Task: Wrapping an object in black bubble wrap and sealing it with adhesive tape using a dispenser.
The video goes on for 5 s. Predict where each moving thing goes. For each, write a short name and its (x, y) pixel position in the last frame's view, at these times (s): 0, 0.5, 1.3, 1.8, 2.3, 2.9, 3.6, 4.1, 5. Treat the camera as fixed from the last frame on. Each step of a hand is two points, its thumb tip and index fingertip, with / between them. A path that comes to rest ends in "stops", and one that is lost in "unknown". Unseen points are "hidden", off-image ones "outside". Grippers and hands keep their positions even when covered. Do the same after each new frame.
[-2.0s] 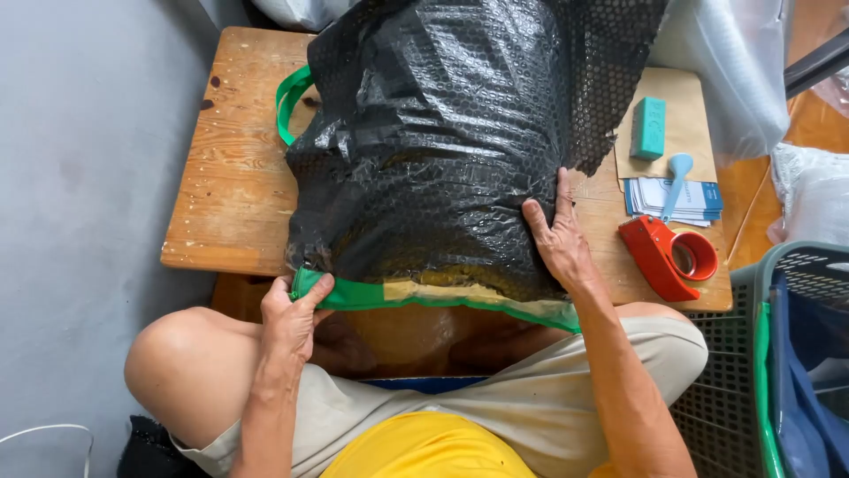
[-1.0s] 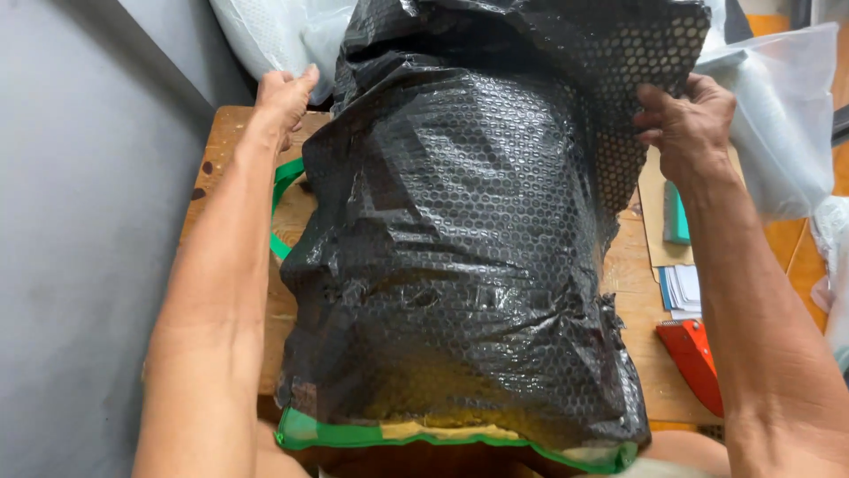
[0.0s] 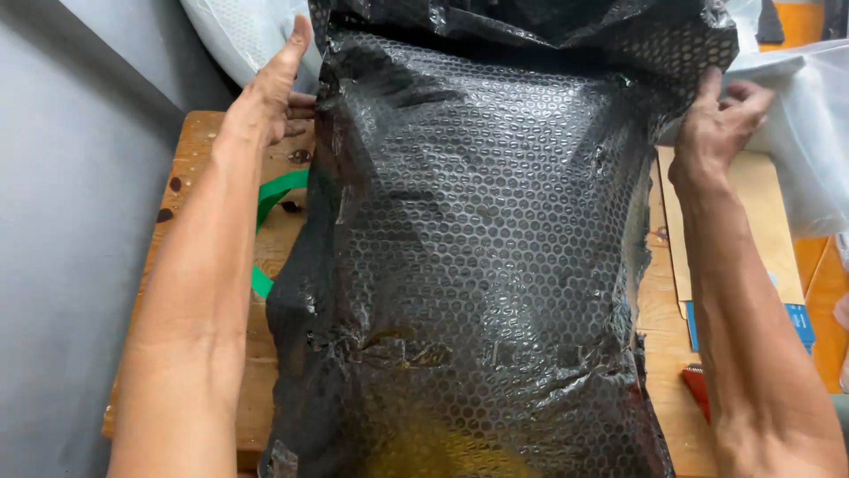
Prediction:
green-handled bag wrapped in black bubble wrap: (478, 266) (467, 274) (479, 273) (486, 262) hidden outside (479, 430) (447, 440) (464, 345)
left hand: (303, 25)/(314, 67) (317, 48)/(309, 44) (384, 52)/(379, 64) outside outside outside (241, 451)/(238, 423) outside (251, 216)/(278, 201)
right hand: (706, 69)/(723, 91) (584, 82)/(584, 78) (585, 68)/(586, 76) (674, 77)/(652, 87) unknown

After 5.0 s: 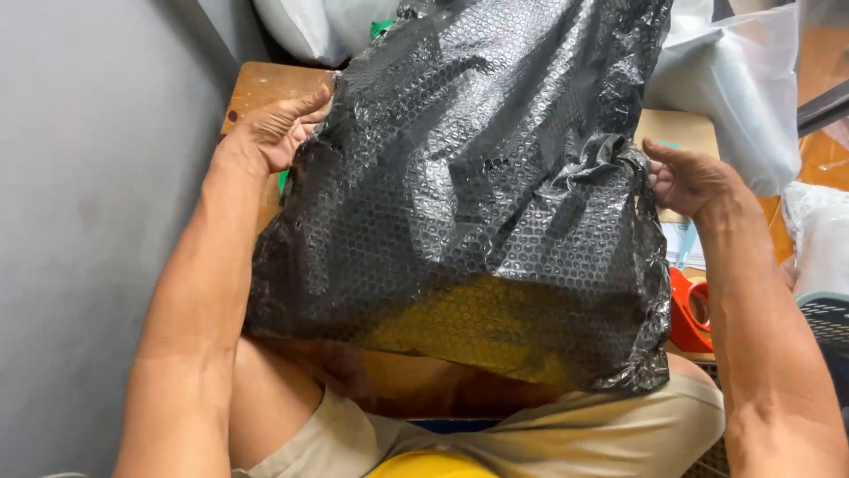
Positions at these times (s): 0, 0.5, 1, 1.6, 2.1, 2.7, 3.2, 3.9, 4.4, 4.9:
green-handled bag wrapped in black bubble wrap: (471, 199) (471, 189) (474, 190) (480, 193) (478, 194) (480, 124) (524, 62) (461, 222) (440, 223) (429, 233)
left hand: (318, 94)/(326, 111) (334, 25)/(343, 55) (381, 27)/(381, 43) (382, 14)/(375, 13) (383, 18)/(373, 23) outside (167, 6)/outside (301, 349)/(282, 293) (238, 338)/(225, 338) outside
right hand: (650, 145)/(645, 151) (685, 79)/(633, 115) (629, 39)/(611, 56) (610, 65)/(604, 70) (580, 56)/(581, 61) outside (808, 83)/(821, 70) (593, 324)/(594, 319) (591, 329)/(607, 328) (641, 410)/(645, 355)

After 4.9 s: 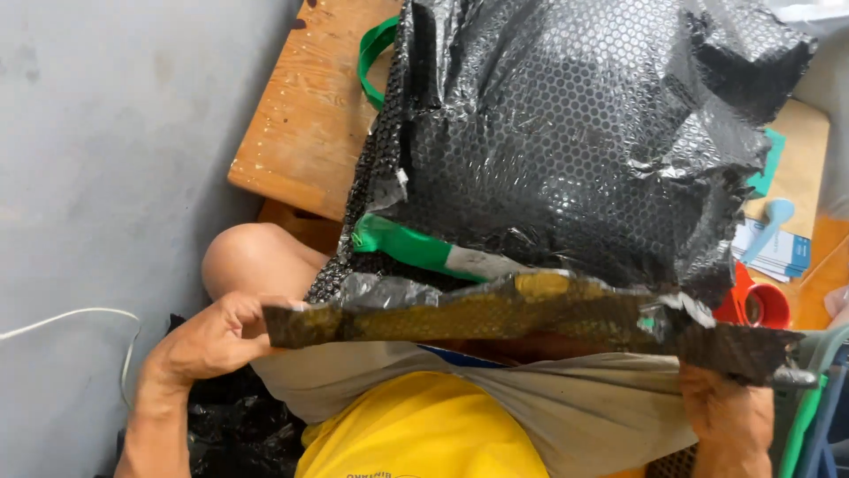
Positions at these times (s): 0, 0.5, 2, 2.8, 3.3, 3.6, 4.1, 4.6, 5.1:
green-handled bag wrapped in black bubble wrap: (557, 139) (539, 140) (554, 142) (533, 166) (552, 158) (553, 157) (563, 136) (562, 137) (560, 122)
left hand: (284, 347)/(313, 325) (405, 226)/(335, 147) outside outside outside outside (421, 37)/(418, 47) (416, 73)/(376, 23) (486, 252)/(506, 200)
right hand: (702, 368)/(724, 320) (726, 388)/(689, 357) (577, 168)/(618, 107) (677, 109)/(715, 73) (791, 51)/(796, 61) (817, 58)/(794, 78) (816, 96)/(757, 116) (753, 144)/(793, 129) (563, 243)/(620, 179)

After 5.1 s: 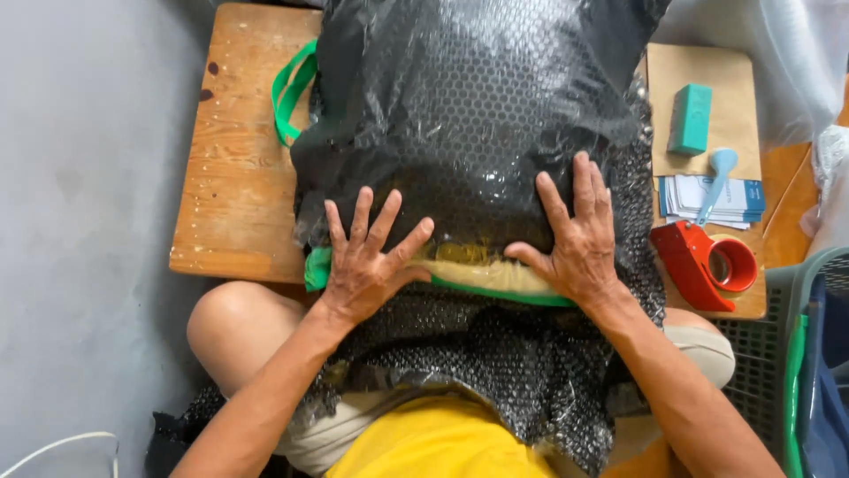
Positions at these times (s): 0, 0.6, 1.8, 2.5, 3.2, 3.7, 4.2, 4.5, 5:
green-handled bag wrapped in black bubble wrap: (464, 133) (459, 152) (441, 174) (450, 212) (450, 213) (455, 194) (454, 188) (458, 189) (455, 201)
left hand: (434, 274)/(432, 225) (392, 263)/(338, 206) (305, 360)/(272, 320) (275, 384)/(281, 368) (289, 403)/(284, 371) (421, 352)/(419, 310) (644, 336)/(652, 321) (650, 334)/(650, 311) (549, 352)/(557, 338)
right hand: (502, 248)/(538, 174) (509, 362)/(516, 299) (490, 293)/(496, 235) (595, 392)/(583, 375) (629, 349)/(643, 329) (630, 363)/(640, 335) (629, 362)/(632, 360) (631, 379)/(628, 380) (659, 471)/(643, 421)

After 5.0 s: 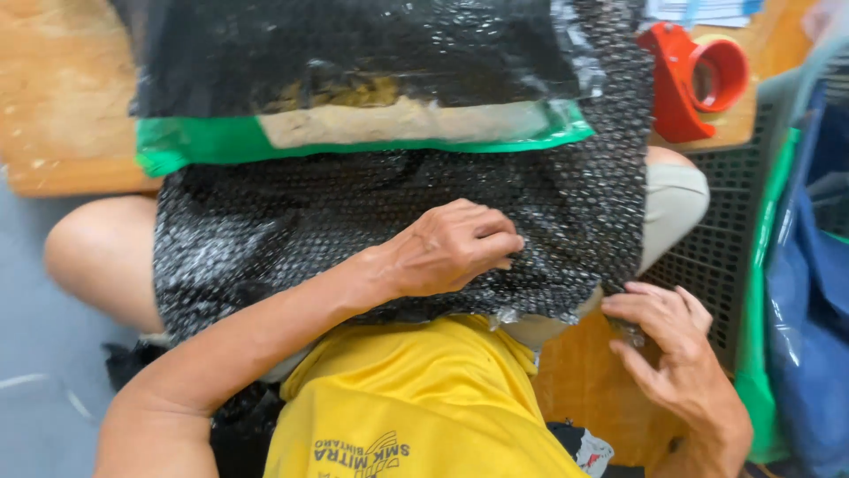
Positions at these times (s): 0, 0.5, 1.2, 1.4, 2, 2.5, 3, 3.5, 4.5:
green-handled bag wrapped in black bubble wrap: (371, 80) (355, 83) (334, 72) (328, 70) outside outside outside outside outside
left hand: (502, 263)/(510, 247) (173, 262)/(100, 230) (155, 341)/(103, 300) (129, 353)/(121, 315) outside outside outside outside outside
right hand: (621, 360)/(607, 315) (559, 329)/(531, 288) (594, 309)/(562, 287) (596, 310)/(573, 297) outside outside outside outside outside

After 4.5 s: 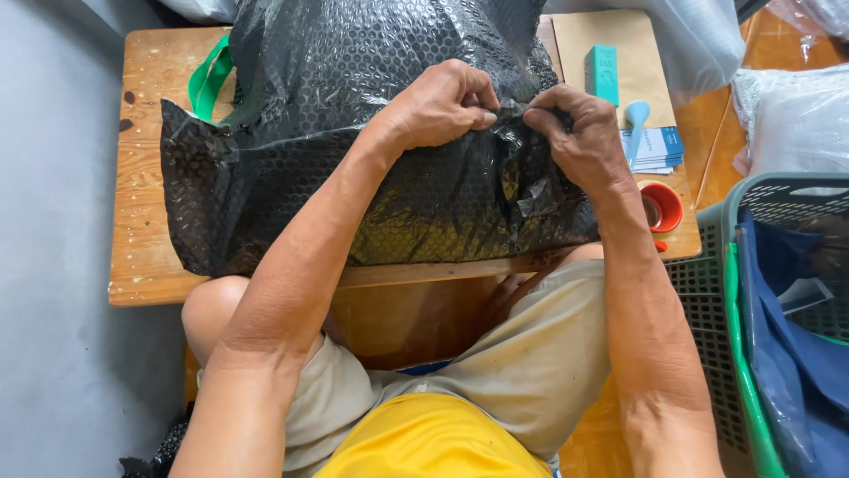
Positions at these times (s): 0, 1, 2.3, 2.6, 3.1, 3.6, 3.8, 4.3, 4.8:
green-handled bag wrapped in black bubble wrap: (385, 119) (374, 135) (358, 150) (354, 150) (351, 136) (362, 111) (353, 115) (364, 114) (360, 119)
left hand: (491, 119)/(493, 115) (198, 303)/(193, 270) (162, 289)/(159, 293) (176, 331)/(184, 291) (183, 276)/(173, 269) (206, 195)/(201, 188) (209, 179)/(201, 175) (407, 230)/(399, 204) (394, 220)/(391, 214)
right hand: (528, 118)/(528, 111) (614, 292)/(607, 265) (585, 277)/(570, 253) (565, 268)/(571, 264) (574, 253)/(556, 232) (535, 174)/(528, 164) (538, 171)/(535, 165) (545, 172)/(547, 170) (526, 193)/(527, 171)

